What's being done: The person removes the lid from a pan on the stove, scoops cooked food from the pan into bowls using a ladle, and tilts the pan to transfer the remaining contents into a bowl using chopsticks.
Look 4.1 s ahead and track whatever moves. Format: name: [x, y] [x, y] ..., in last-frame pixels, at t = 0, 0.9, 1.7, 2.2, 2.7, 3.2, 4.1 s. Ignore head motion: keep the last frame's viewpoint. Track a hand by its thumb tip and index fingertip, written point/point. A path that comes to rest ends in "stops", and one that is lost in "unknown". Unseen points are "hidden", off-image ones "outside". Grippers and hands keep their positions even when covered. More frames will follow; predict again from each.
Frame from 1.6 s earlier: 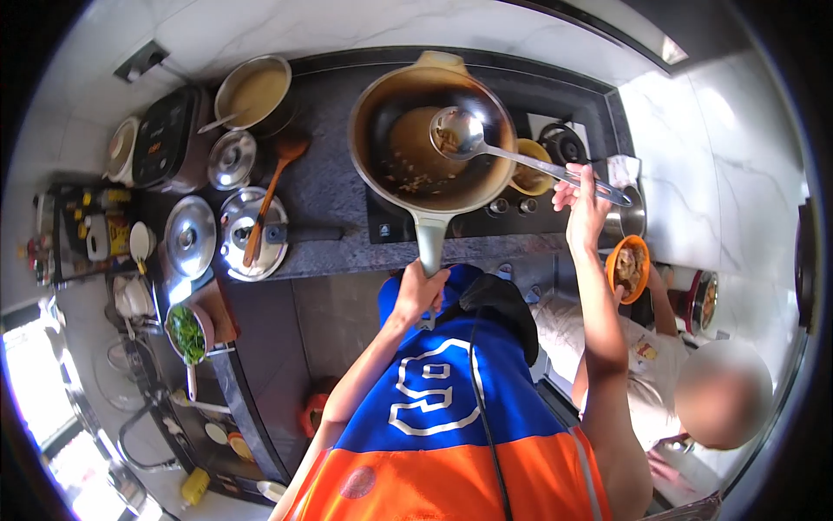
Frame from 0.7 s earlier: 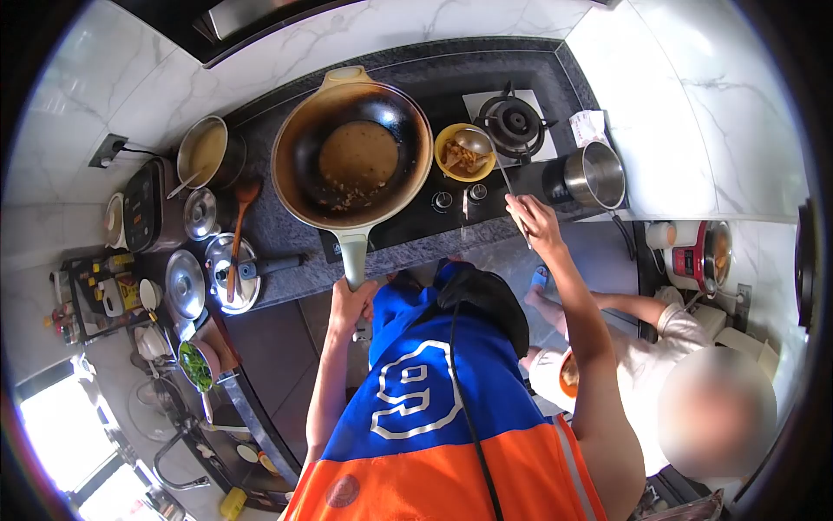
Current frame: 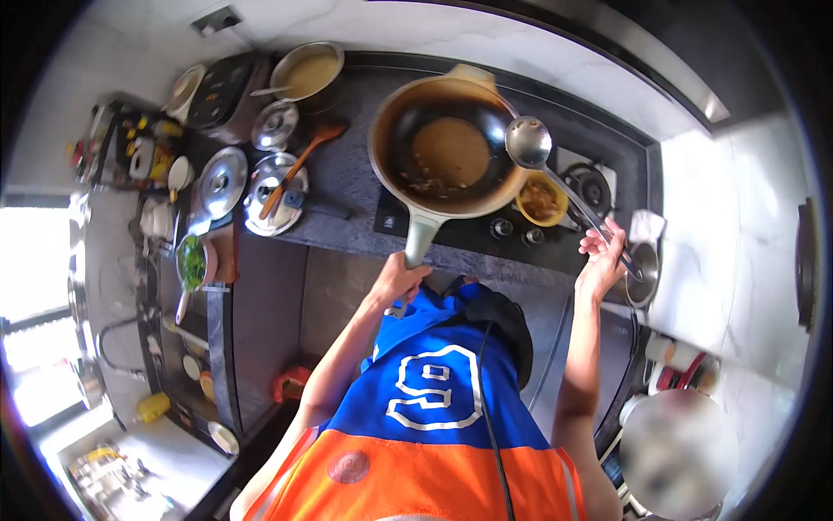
cream-colored wok with long handle: [446, 148] [433, 152] [432, 158] [407, 158] [393, 181] [393, 176] [396, 129]
steel ladle: [560, 182] [479, 212] [451, 139] [240, 156] [177, 169] [209, 187] [230, 184]
left hand: [430, 268]/[416, 278] [424, 268]/[419, 268] [424, 269]/[416, 275] [423, 271]/[418, 275] [420, 268]/[422, 257] [408, 270]/[410, 262] [409, 268]/[412, 259]
right hand: [622, 230]/[608, 218] [507, 259]/[500, 247] [506, 168]/[492, 159] [233, 188]/[217, 184] [169, 197]/[165, 191] [210, 201]/[200, 201] [244, 191]/[237, 196]

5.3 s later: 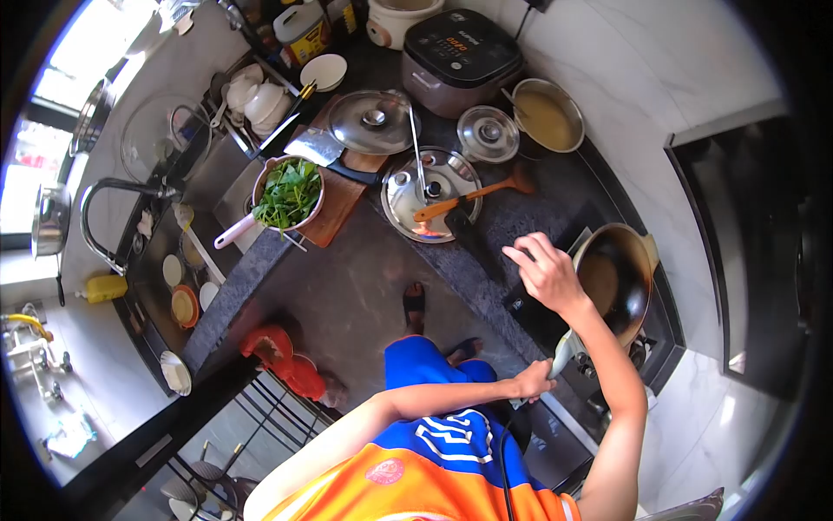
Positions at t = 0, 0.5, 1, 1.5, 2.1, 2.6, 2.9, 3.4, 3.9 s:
cream-colored wok with long handle: [609, 289] [620, 298] [624, 314] [625, 316] [636, 313] [625, 327] [641, 334] stops
left hand: [555, 381]/[549, 375] [556, 386]/[556, 378] [545, 398]/[540, 397] [538, 412]/[540, 412] [534, 412]/[542, 400] [524, 414]/[525, 406] [550, 414]/[549, 412] [556, 412]/[555, 407] [557, 416]/[558, 408]
right hand: [525, 267]/[512, 251] [570, 377]/[553, 386] [556, 371]/[542, 373] [546, 377]/[538, 384] [544, 382]/[533, 390] [542, 385]/[532, 393] [561, 386]/[546, 395] [574, 387]/[564, 398] [587, 395]/[575, 405]

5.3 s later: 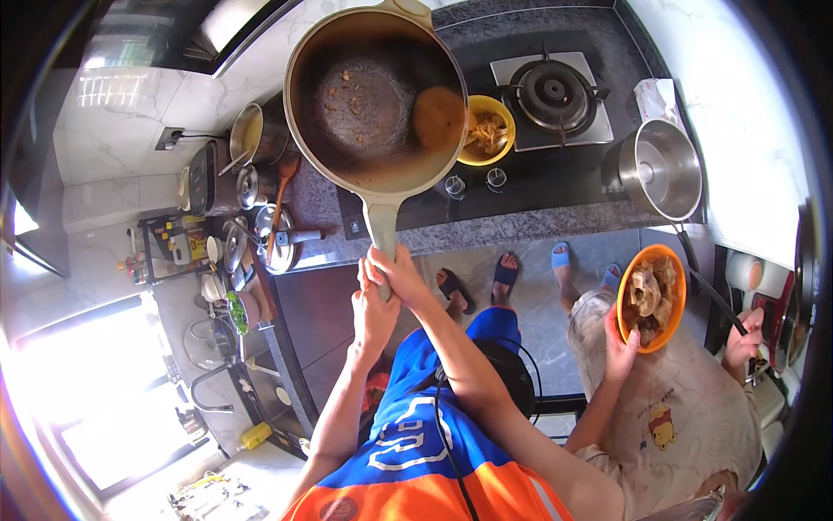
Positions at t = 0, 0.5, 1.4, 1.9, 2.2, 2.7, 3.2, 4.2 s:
cream-colored wok with long handle: [376, 103] [380, 99] [403, 89] [408, 89] [409, 91] [409, 96] [408, 100] [379, 112]
left hand: [393, 291]/[378, 271] [395, 293]/[380, 273] [390, 288]/[381, 282] [378, 291]/[369, 286] [369, 296]/[360, 288] [371, 295]/[360, 289] [372, 302]/[364, 296] [384, 299]/[374, 292]
right hand: [369, 250]/[381, 276] [374, 252]/[381, 270] [382, 248]/[381, 263] [371, 253]/[376, 270] [362, 257]/[369, 274] [360, 256]/[370, 274] [363, 265]/[369, 279] [532, 28]/[506, 42]

